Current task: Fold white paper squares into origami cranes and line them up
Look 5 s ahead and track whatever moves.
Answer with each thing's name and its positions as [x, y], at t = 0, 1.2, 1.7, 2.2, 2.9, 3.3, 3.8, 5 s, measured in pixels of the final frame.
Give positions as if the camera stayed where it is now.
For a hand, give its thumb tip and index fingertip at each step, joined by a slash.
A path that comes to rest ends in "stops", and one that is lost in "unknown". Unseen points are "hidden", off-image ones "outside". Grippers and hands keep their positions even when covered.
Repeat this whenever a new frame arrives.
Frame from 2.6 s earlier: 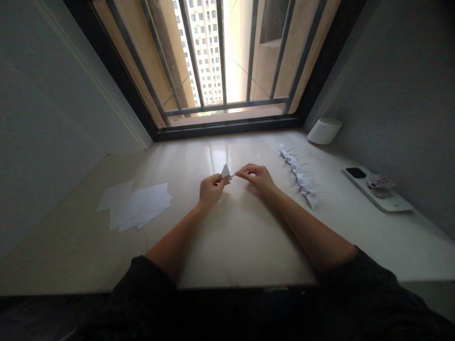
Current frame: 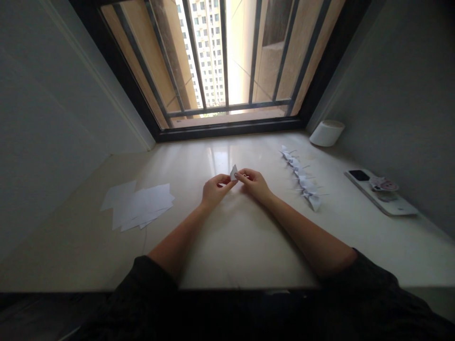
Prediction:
left hand: [236, 182]/[234, 181] [226, 174]/[228, 176] [225, 175]/[225, 176] [225, 173]/[226, 172] [227, 175]/[228, 174] [226, 174]/[227, 175] [228, 174]/[229, 176] [231, 177]/[230, 179]
right hand: [236, 175]/[236, 179] [232, 184]/[233, 185] [232, 184]/[234, 185] [234, 180]/[236, 182] [234, 179]/[235, 180] [234, 178]/[236, 180] [236, 176]/[237, 177] [241, 172]/[236, 175]

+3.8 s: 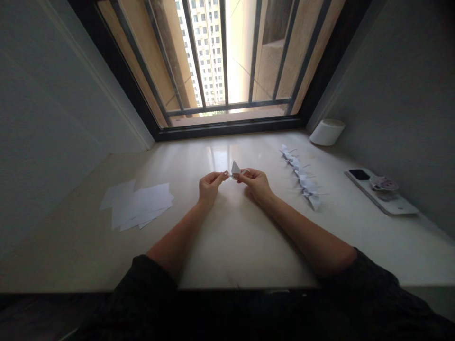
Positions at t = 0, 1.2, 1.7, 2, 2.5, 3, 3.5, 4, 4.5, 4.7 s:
white origami crane: [235, 170] [234, 176] [233, 177] [233, 177] [233, 173] [230, 173] [231, 175] stops
left hand: [227, 173]/[228, 176] [230, 176]/[230, 179] [229, 177]/[229, 179] [228, 177]/[228, 179] [232, 177]/[228, 171] [229, 175]/[231, 174] [228, 176]/[231, 178] [236, 180]/[228, 184] [228, 176]/[230, 184] [229, 176]/[231, 184]
right hand: [235, 175]/[237, 176] [240, 171]/[235, 174] [237, 175]/[234, 175] [237, 179]/[232, 177] [237, 177]/[238, 178] [234, 177]/[233, 179] [235, 174]/[234, 176] [233, 175]/[234, 181] [232, 174]/[233, 181] [233, 174]/[233, 186]

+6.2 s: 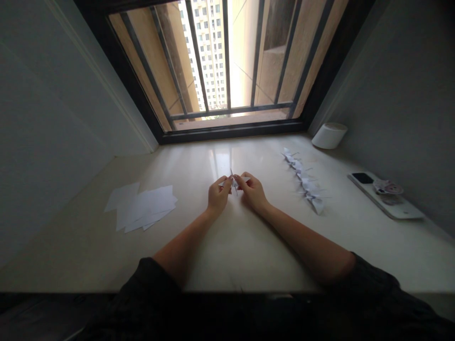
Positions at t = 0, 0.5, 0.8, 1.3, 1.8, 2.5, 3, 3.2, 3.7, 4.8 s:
left hand: [232, 179]/[233, 187] [230, 174]/[234, 184] [229, 174]/[233, 184] [228, 174]/[229, 185] [226, 174]/[233, 178] [238, 186]/[235, 179] [240, 187]/[240, 179] [239, 188]/[241, 180] [237, 188]/[240, 179] [230, 180]/[230, 174]
right hand: [236, 177]/[239, 185] [241, 173]/[236, 183] [241, 172]/[235, 181] [241, 172]/[241, 185] [245, 169]/[242, 182] [241, 179]/[237, 169] [240, 181]/[236, 175] [242, 178]/[236, 174] [242, 179]/[240, 183] [233, 183]/[233, 187]

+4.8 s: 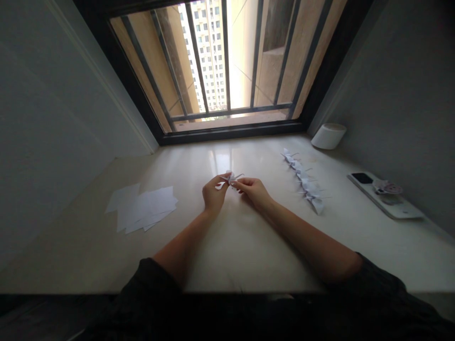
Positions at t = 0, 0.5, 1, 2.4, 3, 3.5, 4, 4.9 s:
white origami crane: [232, 179] [232, 180] [232, 181] [234, 180] [287, 144] [282, 152] stops
left hand: [231, 181]/[230, 175] [230, 182]/[230, 174] [228, 181]/[229, 173] [230, 181]/[232, 174] [240, 187]/[236, 174] [239, 187]/[238, 177] [238, 185]/[239, 181] [204, 183]/[204, 177]
right hand: [233, 183]/[233, 187] [230, 187]/[234, 193] [230, 191]/[233, 192] [241, 179]/[241, 179] [295, 144]/[298, 143] [288, 152]/[289, 152] [298, 138]/[299, 140] [241, 197]/[236, 195]

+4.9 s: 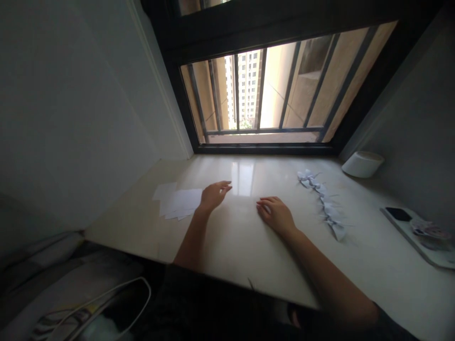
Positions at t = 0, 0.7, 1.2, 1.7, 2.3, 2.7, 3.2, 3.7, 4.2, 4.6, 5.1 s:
white paper square: [185, 200] [174, 196] [226, 177] [247, 190] [254, 193] [257, 193] [258, 194] [258, 195] [258, 197] [258, 199] [258, 201]
left hand: [231, 189]/[231, 185] [181, 200]/[168, 190] [232, 177]/[227, 170] [252, 188]/[246, 184] [254, 190]/[251, 186] [255, 190]/[253, 184] [255, 191]/[254, 185] [255, 192]/[254, 186] [256, 194]/[254, 188] [258, 195]/[257, 190] [257, 193]/[258, 193]
right hand: [261, 207]/[257, 205] [259, 207]/[253, 203] [257, 202]/[255, 195] [259, 197]/[258, 198] [265, 195]/[265, 194] [267, 194]/[266, 189] [267, 195]/[265, 189] [267, 195]/[264, 190] [267, 196]/[264, 190] [266, 196]/[263, 190] [265, 197]/[267, 187]

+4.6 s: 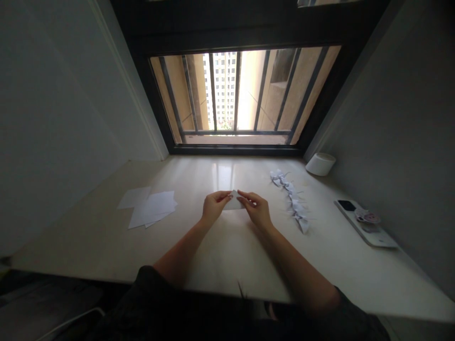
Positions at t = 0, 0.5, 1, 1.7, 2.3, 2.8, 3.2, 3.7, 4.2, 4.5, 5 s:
white paper square: [234, 201] [234, 203] [237, 199] [235, 198] [232, 195] [235, 194] [238, 190] [237, 190] [229, 186] [233, 188] [233, 192]
left hand: [233, 197]/[232, 192] [232, 196]/[233, 196] [231, 195]/[232, 195] [228, 193]/[228, 193] [223, 191]/[224, 191] [228, 191]/[230, 191] [237, 199]/[231, 206] [237, 200]/[235, 203] [229, 194]/[229, 197] [230, 194]/[230, 198] [229, 194]/[223, 186]
right hand: [240, 198]/[238, 192] [240, 199]/[241, 189] [234, 200]/[231, 201] [231, 200]/[233, 206] [231, 201]/[234, 208] [233, 200]/[237, 207] [240, 196]/[242, 204] [248, 190]/[249, 198] [277, 181]/[270, 188] [255, 186]/[251, 188] [242, 198]/[243, 203]

